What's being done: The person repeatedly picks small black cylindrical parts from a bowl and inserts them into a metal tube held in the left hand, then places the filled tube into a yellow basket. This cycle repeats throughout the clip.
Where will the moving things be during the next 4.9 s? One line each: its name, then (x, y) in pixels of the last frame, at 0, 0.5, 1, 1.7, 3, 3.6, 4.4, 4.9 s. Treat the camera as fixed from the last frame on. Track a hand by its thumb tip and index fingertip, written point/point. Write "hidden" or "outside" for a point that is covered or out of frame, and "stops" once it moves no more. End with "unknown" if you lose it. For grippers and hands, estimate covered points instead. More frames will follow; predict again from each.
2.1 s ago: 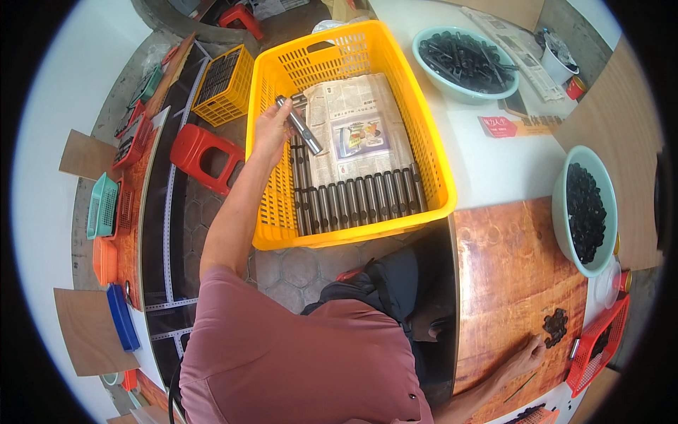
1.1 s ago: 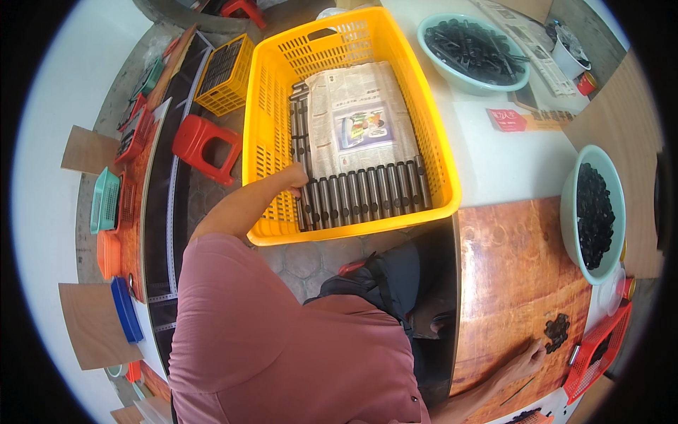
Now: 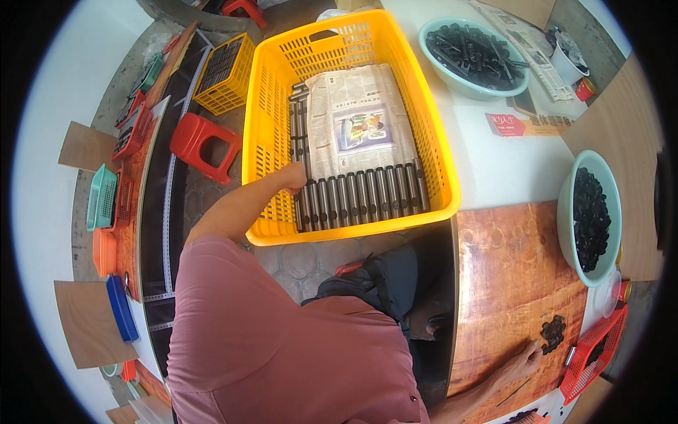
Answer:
metal tube with black button: hidden hidden hidden hidden hidden hidden (509, 361) (519, 334)
left hand: (297, 181)/(297, 188) (300, 164)/(297, 168) (386, 148)/(395, 130) (496, 336)/(504, 334) (502, 314)/(505, 314) (503, 315)/(504, 315) (511, 360)/(521, 353) (518, 337)/(525, 331)
right hand: (536, 341)/(527, 348) (537, 341)/(527, 347) (538, 341)/(530, 344) (540, 342)/(535, 344) (542, 396)/(544, 396) outside (490, 376)/(494, 355) (490, 348)/(496, 338)

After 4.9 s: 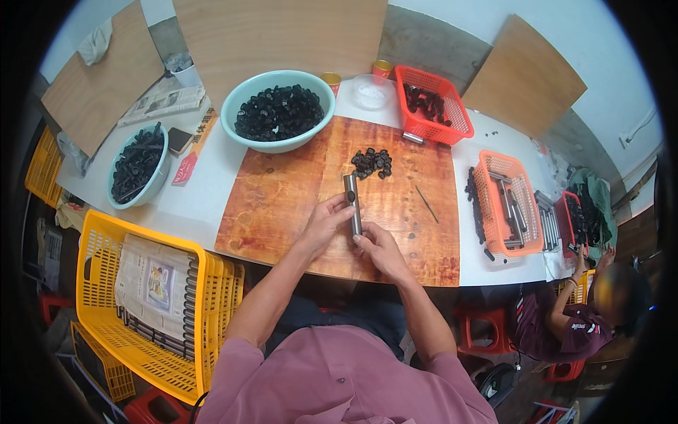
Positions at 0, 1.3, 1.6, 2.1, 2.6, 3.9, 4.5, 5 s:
metal tube with black button: (353, 206) (350, 214) (350, 214) (334, 207) (337, 208) (343, 211) (345, 211) (340, 214)
small black round cap: hidden hidden hidden hidden (370, 193) (368, 197) (348, 197) hidden
left hand: (353, 208)/(355, 197) (351, 213)/(350, 197) (348, 212)/(350, 198) (333, 197)/(338, 191) (337, 199)/(343, 193) (344, 205)/(348, 192) (347, 208)/(350, 188) (340, 198)/(347, 196)
right hand: (357, 237)/(352, 229) (353, 242)/(352, 232) (353, 241)/(352, 233) (369, 179)/(369, 172) (377, 193)/(378, 188) (372, 201)/(373, 193) (354, 203)/(354, 192) (349, 207)/(349, 193)

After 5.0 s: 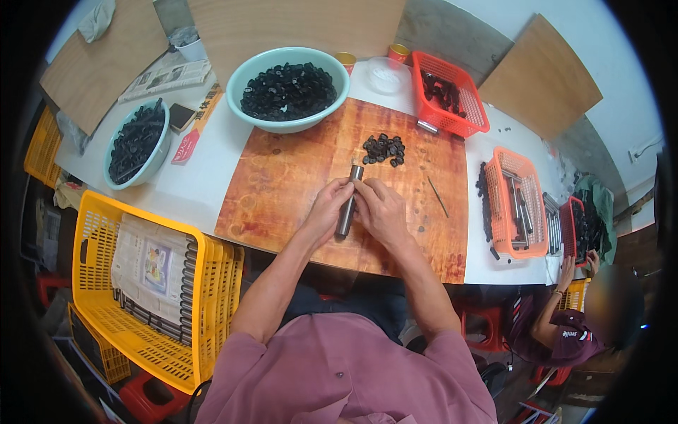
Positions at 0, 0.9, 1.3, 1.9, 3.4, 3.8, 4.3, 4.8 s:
metal tube with black button: (349, 201) (357, 204) (353, 201) (351, 204) (352, 209) (194, 214) (152, 319) (152, 316)
left hand: (349, 185)/(357, 183) (368, 205)/(367, 205) (364, 208)/(365, 192) (364, 212)/(366, 198) (366, 213)/(367, 196) (204, 198)/(201, 183) (145, 304)/(137, 299) (153, 306)/(149, 302)
right hand: (359, 195)/(360, 180) (380, 190)/(379, 179) (382, 192)/(380, 184) (383, 205)/(379, 194) (386, 169)/(386, 174) (401, 161)/(398, 168) stops

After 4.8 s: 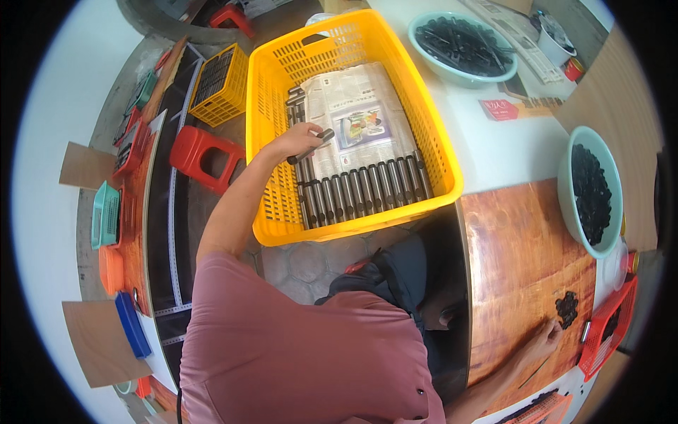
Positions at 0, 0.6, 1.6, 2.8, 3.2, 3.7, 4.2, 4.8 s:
metal tube with black button: (311, 146) (296, 110) (295, 178) (305, 209) stops
left hand: (322, 142)/(321, 133) (297, 114)/(288, 103) (300, 158)/(291, 145) (295, 189)/(294, 188) (295, 187)/(301, 175) (302, 179)/(304, 178) (314, 155)/(324, 151) (315, 165)/(326, 158)

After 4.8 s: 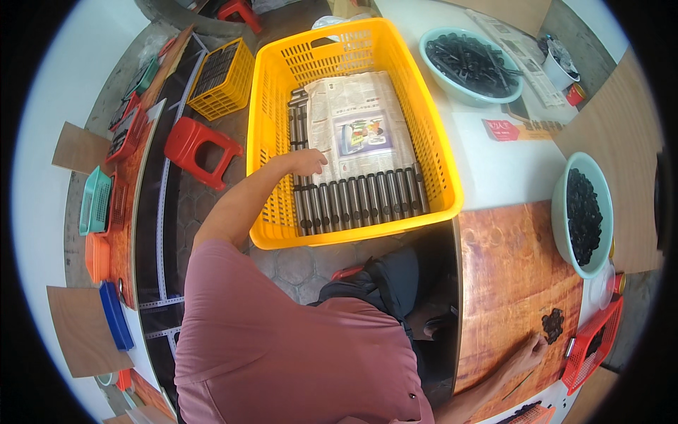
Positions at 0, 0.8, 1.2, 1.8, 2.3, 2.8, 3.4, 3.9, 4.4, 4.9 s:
left hand: (312, 169)/(324, 163) (338, 170)/(347, 165) (359, 170)/(364, 160) (373, 162)/(388, 157) (391, 162)/(403, 153) (420, 131)/(426, 125) (543, 298)/(542, 296) (504, 325)/(514, 322) (509, 302)/(512, 300) (512, 335)/(518, 332)
right hand: (539, 334)/(534, 338) (538, 334)/(534, 337) (537, 334)/(534, 336) (537, 334)/(532, 338) (536, 333)/(532, 337) (530, 329)/(528, 330) (535, 329)/(555, 325) (535, 423)/outside (524, 416)/(516, 417) (522, 395)/(530, 386)

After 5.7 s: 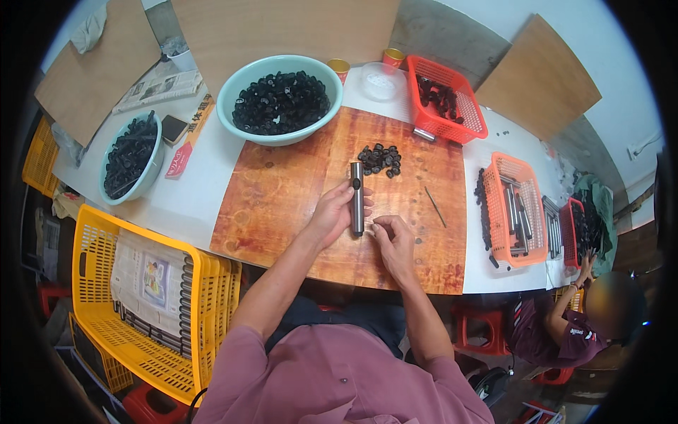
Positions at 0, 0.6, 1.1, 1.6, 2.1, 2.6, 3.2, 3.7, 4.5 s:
thin metal pick tool: (435, 207) (435, 207) (434, 204) (426, 197) (392, 192) (389, 192) (399, 196) (411, 199) (390, 199)
left hand: (352, 188)/(362, 180) (353, 190)/(363, 182) (355, 191)/(364, 185) (360, 196)/(368, 188) stops
right hand: (376, 226)/(378, 223) (376, 227)/(377, 224) (441, 207)/(443, 205) (424, 198)/(425, 192) (391, 188)/(388, 185) (389, 190)/(387, 188) (402, 189)/(400, 182) (411, 196)/(408, 186) (387, 202)/(384, 195)

